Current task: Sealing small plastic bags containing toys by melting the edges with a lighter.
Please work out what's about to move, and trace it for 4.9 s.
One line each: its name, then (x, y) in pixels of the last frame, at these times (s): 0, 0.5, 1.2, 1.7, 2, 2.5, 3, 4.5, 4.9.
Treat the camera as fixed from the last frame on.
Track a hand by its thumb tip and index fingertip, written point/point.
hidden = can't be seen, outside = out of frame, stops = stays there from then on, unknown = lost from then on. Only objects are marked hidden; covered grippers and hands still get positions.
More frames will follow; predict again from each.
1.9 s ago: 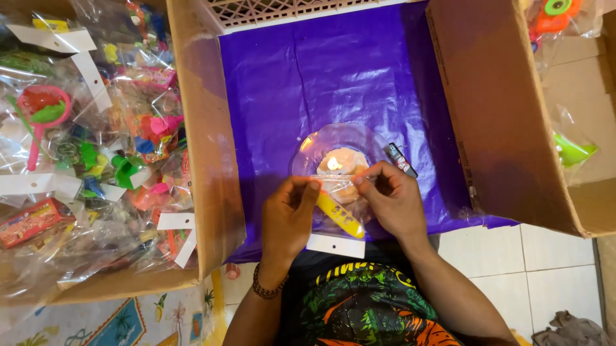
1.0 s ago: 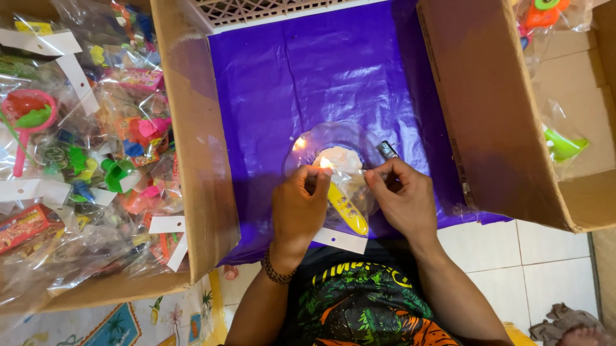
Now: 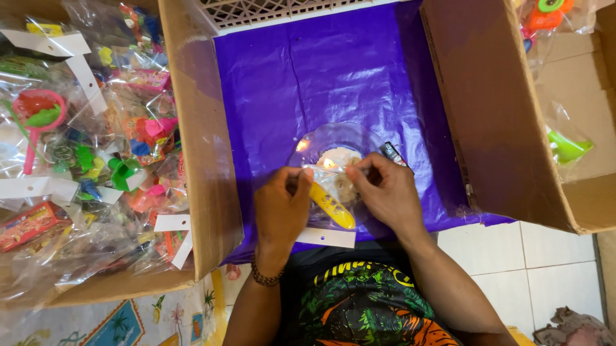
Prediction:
clear bag with yellow toy skateboard: (332, 205) (352, 207) (355, 215) (358, 214) (362, 209) (355, 227) stops
left hand: (310, 171)/(309, 178) (328, 178)/(328, 182) (348, 202)/(345, 197) (352, 212)/(341, 211) (343, 204)/(340, 205) (339, 195)/(340, 193) (343, 199)/(344, 195) (345, 201)/(348, 184) (339, 196)/(345, 190)
right hand: (351, 171)/(354, 174) (375, 168)/(374, 170) (356, 200)/(357, 202) (363, 196)/(365, 199) (367, 188)/(368, 190) (376, 186)/(374, 185) (367, 194)/(361, 191) (372, 186)/(365, 179) (364, 188)/(362, 178)

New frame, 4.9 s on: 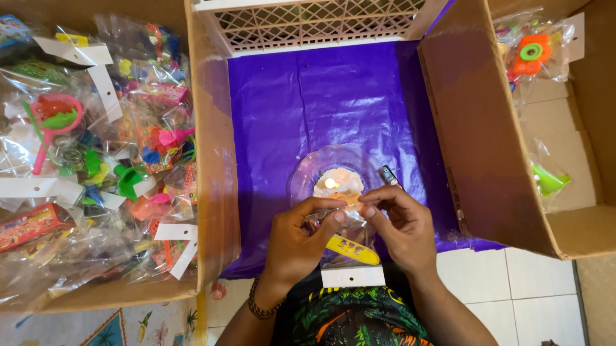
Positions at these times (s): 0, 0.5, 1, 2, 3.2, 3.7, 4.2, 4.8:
clear bag with yellow toy skateboard: (351, 247) (355, 254) (348, 242) (333, 230) (332, 238) (331, 244) (334, 244) (340, 253)
left hand: (341, 214)/(346, 208) (350, 222)/(349, 220) (341, 214)/(342, 212) (324, 191)/(317, 183) (332, 219)/(326, 215) (317, 202)/(320, 203) (337, 219)/(333, 203) (337, 221)/(337, 213)
right hand: (365, 207)/(362, 198) (362, 217)/(356, 213) (363, 208)/(362, 201) (354, 209)/(356, 208) (344, 216)/(348, 216) (365, 207)/(366, 208) (354, 214)/(355, 210) (360, 214)/(361, 212)

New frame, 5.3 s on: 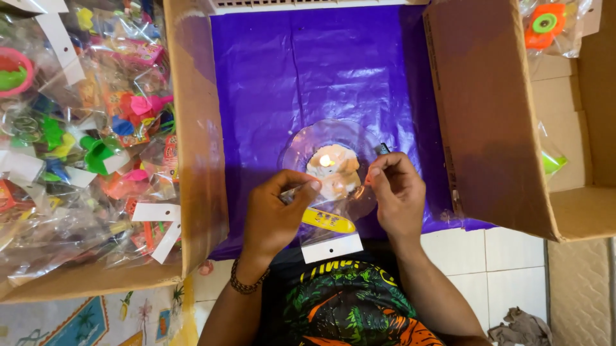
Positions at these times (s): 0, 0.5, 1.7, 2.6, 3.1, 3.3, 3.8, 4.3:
clear bag with yellow toy skateboard: (329, 219) (333, 213) (335, 215) (338, 208) (335, 210) (334, 209) (332, 220) (348, 218)
left hand: (316, 184)/(316, 181) (322, 186)/(318, 181) (318, 182)/(317, 180) (321, 182)/(323, 183) (336, 174)/(313, 166) (334, 172)/(309, 165) (328, 190)/(323, 180) (329, 202)/(330, 200)
right hand: (373, 168)/(371, 169) (342, 179)/(344, 174) (348, 176)/(349, 165) (354, 171)/(354, 175) (362, 199)/(371, 208) (362, 198)/(370, 204) (362, 208)/(370, 214) (387, 189)/(382, 193)

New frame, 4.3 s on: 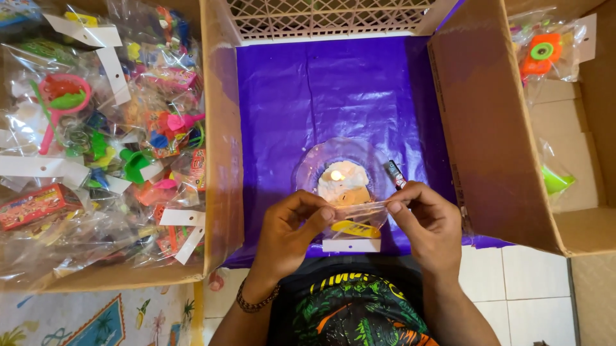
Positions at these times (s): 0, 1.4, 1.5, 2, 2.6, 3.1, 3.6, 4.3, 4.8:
clear bag with yellow toy skateboard: (354, 227) (359, 227) (359, 227) (359, 248) (362, 234) (362, 227) (370, 218) outside (615, 165)
left hand: (336, 212)/(337, 210) (360, 220)/(359, 211) (361, 217)/(359, 212) (351, 212)/(348, 206) (344, 208)/(348, 198) (355, 205)/(350, 202) (371, 205)/(368, 196) (546, 219)/(540, 182) (585, 221)/(581, 198)
right hand: (391, 201)/(386, 205) (375, 208)/(375, 212) (374, 208)/(373, 212) (365, 200)/(366, 198) (378, 198)/(375, 201) (369, 211)/(371, 195) (378, 206)/(377, 198) outside outside

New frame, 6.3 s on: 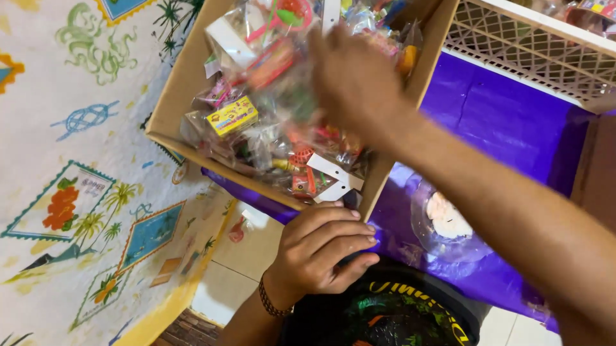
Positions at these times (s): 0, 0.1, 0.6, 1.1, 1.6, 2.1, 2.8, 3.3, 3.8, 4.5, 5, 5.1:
clear bag of small multicolored toys: (274, 89) (274, 89) (274, 89) (274, 89) (278, 106) (286, 99) (334, 101) (512, 228) (539, 269) (522, 259) (546, 266) (545, 272)
clear bag with red carton: (272, 63) (294, 36) (312, 33) (330, 29) (343, 24) stops
left hand: (379, 254)/(373, 240) (381, 253)/(374, 240) (384, 251)/(375, 242) (384, 248)/(374, 238) (386, 246)/(377, 240) (388, 245)/(379, 239) (389, 226)/(382, 205) (486, 229)/(475, 219) (545, 254)/(527, 251) (537, 241)/(528, 236) (544, 262)/(536, 258) (548, 267)/(538, 254)
right hand: (331, 70)/(318, 41) (366, 45)/outside unknown

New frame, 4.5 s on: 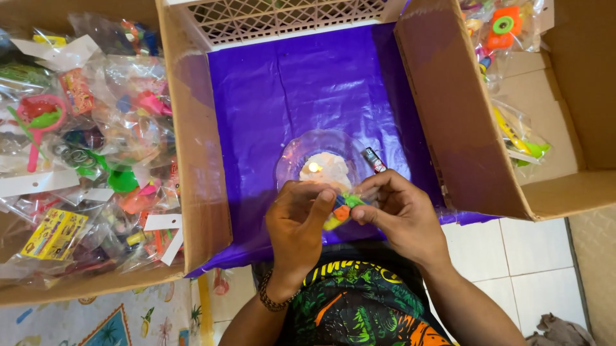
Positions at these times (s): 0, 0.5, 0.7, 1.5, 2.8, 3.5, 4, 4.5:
clear bag of small multicolored toys: (342, 208) (360, 204) (364, 210) (314, 216) (331, 232) (340, 225) (339, 220) (341, 213)
left hand: (333, 190)/(331, 187) (352, 203)/(353, 200) (357, 205)/(354, 195) (333, 221)/(328, 187) (322, 208)/(334, 196) (318, 213)/(331, 200) (328, 205)/(331, 191) (338, 206)/(339, 200)
right hand: (353, 210)/(358, 188) (364, 202)/(363, 189) (372, 192)/(370, 196) (345, 220)/(326, 195) (355, 202)/(351, 194) (371, 191)/(367, 189) (365, 197)/(359, 200) (359, 206)/(350, 183)

